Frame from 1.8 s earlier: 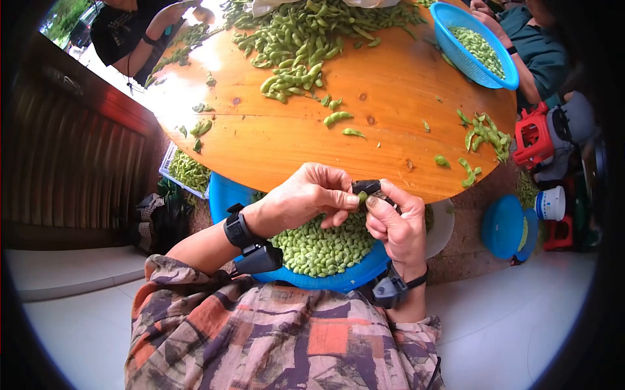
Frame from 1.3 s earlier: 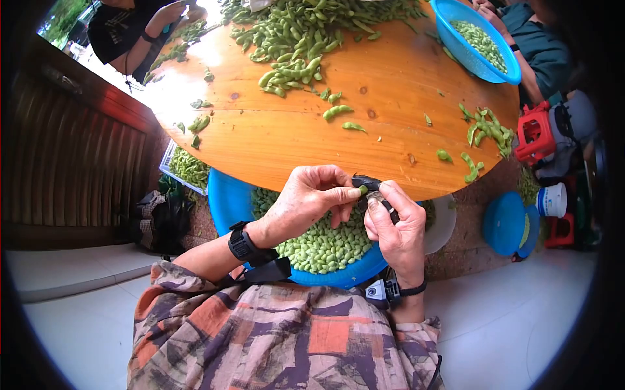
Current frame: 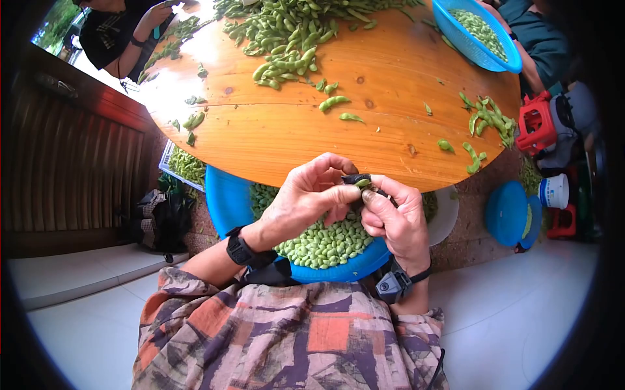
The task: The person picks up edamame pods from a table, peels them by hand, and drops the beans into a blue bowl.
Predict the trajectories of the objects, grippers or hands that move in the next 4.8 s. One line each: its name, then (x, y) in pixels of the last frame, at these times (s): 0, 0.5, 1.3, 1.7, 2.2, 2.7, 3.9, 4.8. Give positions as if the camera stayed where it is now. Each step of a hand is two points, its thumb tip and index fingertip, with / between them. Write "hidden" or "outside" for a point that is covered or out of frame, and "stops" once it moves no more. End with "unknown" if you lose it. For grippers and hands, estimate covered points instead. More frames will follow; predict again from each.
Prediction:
small green edamame pod: (363, 183) (358, 186) (363, 192) (343, 225) (338, 236) (349, 210) (448, 145) (445, 144)
long curved green edamame pod: (334, 101) (334, 101) (334, 101) (334, 101) (334, 101) (334, 101) (332, 100) (356, 180)
left hand: (354, 190)/(354, 177) (337, 195)/(351, 176) (335, 207)/(346, 170) (350, 212)/(342, 212) (342, 219)/(338, 222) (339, 209)/(344, 191) (325, 118)/(325, 106) (340, 177)/(343, 186)
right hand: (368, 194)/(356, 186) (359, 200)/(354, 194) (373, 204)/(371, 195) (359, 225)/(357, 214) (349, 230)/(339, 228) (358, 215)/(357, 211) (460, 155)/(466, 145) (368, 185)/(356, 175)

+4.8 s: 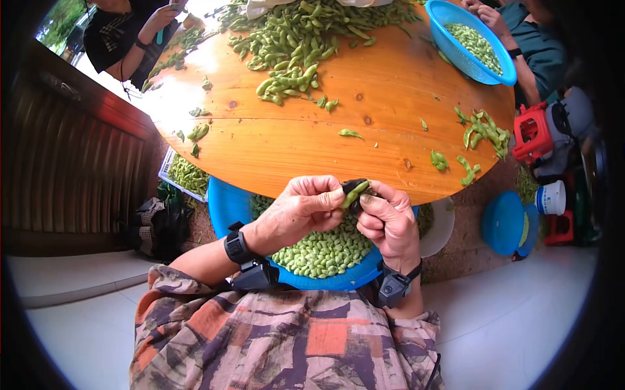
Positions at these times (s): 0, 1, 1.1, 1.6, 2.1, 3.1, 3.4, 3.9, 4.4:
long curved green edamame pod: (354, 193) (381, 166) (373, 168) (369, 171) (370, 183) (438, 176) stops
short green edamame pod: (322, 100) (322, 100) (322, 100) (322, 100) (322, 100) (354, 126) (366, 136) (353, 177) (358, 185)
left hand: (339, 191)/(342, 199) (377, 157)/(387, 156) (367, 165)/(383, 162) (368, 170)/(377, 166) (365, 180)/(370, 188) (326, 105)/(325, 100) (357, 139)/(355, 136) (351, 180)/(354, 184) (349, 190)/(346, 191)
right hand: (366, 198)/(354, 188) (387, 178)/(390, 165) (376, 183)/(379, 166) (378, 184)/(382, 171) (386, 187)/(377, 178) (445, 176)/(449, 159) (402, 179)/(398, 167) (355, 192)/(352, 178) (366, 205)/(359, 198)

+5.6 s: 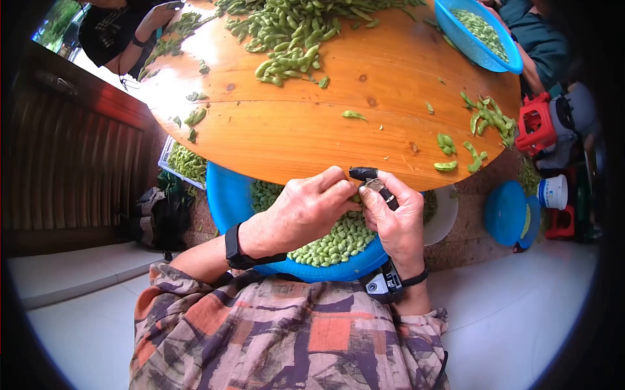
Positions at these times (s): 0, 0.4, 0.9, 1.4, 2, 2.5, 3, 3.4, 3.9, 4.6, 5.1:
short green edamame pod: (357, 196) (356, 196) (352, 211) (351, 200) (350, 193) (450, 138) hidden hidden hidden hidden hidden
small edamame pod piece: (323, 82) (323, 82) (323, 82) (323, 82) (323, 82) (323, 82) (357, 88) (379, 93) hidden hidden hidden
bunch of unshelled edamame pods: (293, 30) (293, 30) (293, 30) (293, 30) (293, 30) (293, 30) (293, 30) (293, 30) (300, 21) (301, 19) (316, 30)
left hand: (354, 205)/(353, 192) (356, 192)/(350, 211) (352, 212)/(343, 208) (353, 209)/(343, 202) (345, 201)/(352, 201) (298, 203)/(303, 204) (375, 104)/(392, 85) (295, 56)/(298, 56) (280, 59)/(282, 59) (300, 63)/(293, 36) (317, 16)/outside
right hand: (363, 191)/(358, 173) (364, 193)/(364, 180) (360, 209)/(357, 185) (361, 202)/(359, 174) (361, 197)/(361, 176) (462, 148)/(466, 128) (446, 157)/(450, 139) (319, 185)/(307, 169) (392, 104)/(388, 89) (380, 33)/(378, 30) (354, 9)/(356, 4)

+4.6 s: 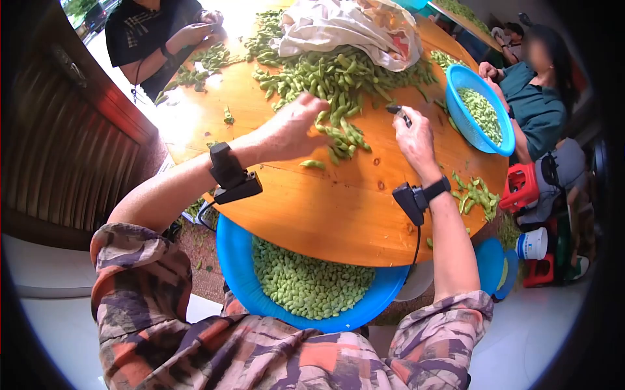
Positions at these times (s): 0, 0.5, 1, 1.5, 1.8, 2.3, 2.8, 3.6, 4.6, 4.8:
bunch of unshelled edamame pods: (332, 93) (340, 103) (336, 142) (340, 169) stops
plump bright green edamame pod: (312, 164) (312, 164) (312, 164) (312, 164) (312, 164) (312, 164) (312, 164) (364, 245) stops
left hand: (327, 142)/(325, 112) (346, 93)/(344, 68) (345, 98)/(348, 77) (347, 174)/(367, 164) (420, 342)/(460, 315) (443, 374)/(484, 352) (355, 274)/(372, 256) (359, 250)/(350, 251) (356, 254)/(354, 261) (355, 252)/(350, 256)
right hand: (398, 119)/(396, 114) (379, 90)/(380, 83) (395, 90)/(395, 84) (394, 149)/(388, 137) (413, 201)/(406, 189) (402, 250)/(399, 231) (413, 257)/(417, 238) (375, 261)/(367, 247) (370, 266)/(363, 250) (370, 267)/(360, 249)

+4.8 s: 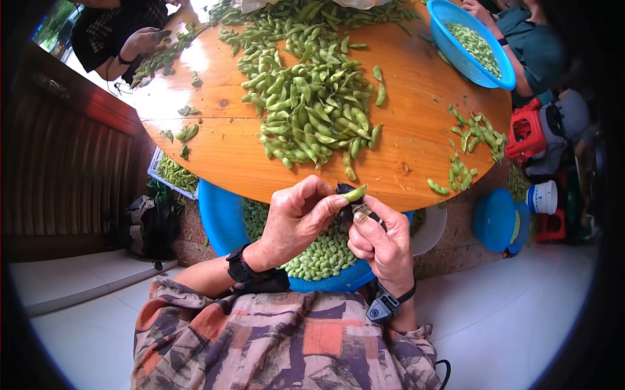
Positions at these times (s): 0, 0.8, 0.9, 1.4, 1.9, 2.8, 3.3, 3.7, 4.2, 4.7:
plump bright green edamame pod: (353, 195) (352, 202) (352, 202) (345, 223) (333, 230) hidden hidden hidden hidden hidden
yellowish edamame pod: (350, 172) (350, 172) (350, 172) (350, 172) (350, 172) (358, 157) (368, 194) (364, 198) (362, 209) (355, 203)
left hand: (340, 199)/(336, 205) (345, 213)/(349, 199) (344, 210)/(350, 200) (347, 228)/(340, 233) (335, 234)/(333, 240) (349, 171)/(366, 161) (361, 201)/(357, 200) (357, 208)/(348, 208) (360, 216)/(354, 207) (352, 203)/(364, 192)
right hand: (358, 215)/(346, 195) (356, 223)/(352, 212) (359, 223)/(356, 211) (348, 218)/(347, 205) (339, 226)/(338, 219) (436, 217)/(438, 205) (376, 208)/(371, 199) (371, 216)/(365, 206) (368, 223)/(362, 214) (364, 213)/(366, 201)

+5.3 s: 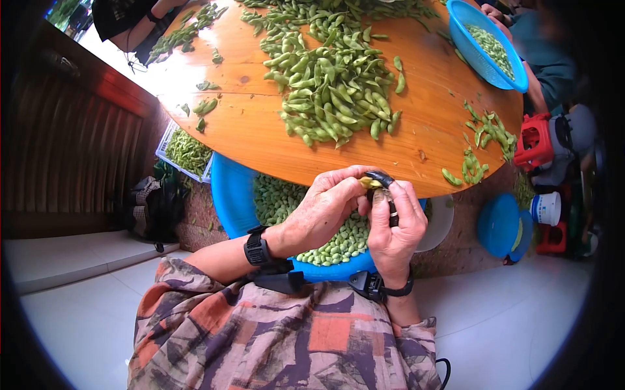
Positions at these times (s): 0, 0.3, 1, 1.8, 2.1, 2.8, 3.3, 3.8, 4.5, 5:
yellowish edamame pod: (370, 181) (371, 181) (366, 192) (453, 211) hidden hidden hidden hidden hidden hidden
large green edamame pod with stem: (375, 129) (375, 129) (375, 129) hidden hidden (347, 142) (364, 156) (361, 174) (355, 181) (360, 188)
left hand: (362, 189)/(382, 177) (366, 183)/(382, 175) (358, 191)/(367, 198) (327, 234)/(332, 227) (335, 142)/(345, 126) (350, 144)/(352, 134) (350, 172)/(349, 162) (344, 169)/(340, 163) (353, 182)/(370, 178) (351, 196)/(365, 194)
right hand: (378, 195)/(379, 182) (379, 195)/(381, 182) (385, 200)/(375, 191) (464, 222)/(464, 209) (452, 217)/(456, 199) (382, 168)/(380, 146) (367, 172)/(358, 157) (375, 179)/(365, 165) (366, 194)/(365, 183) (367, 205)/(364, 196)

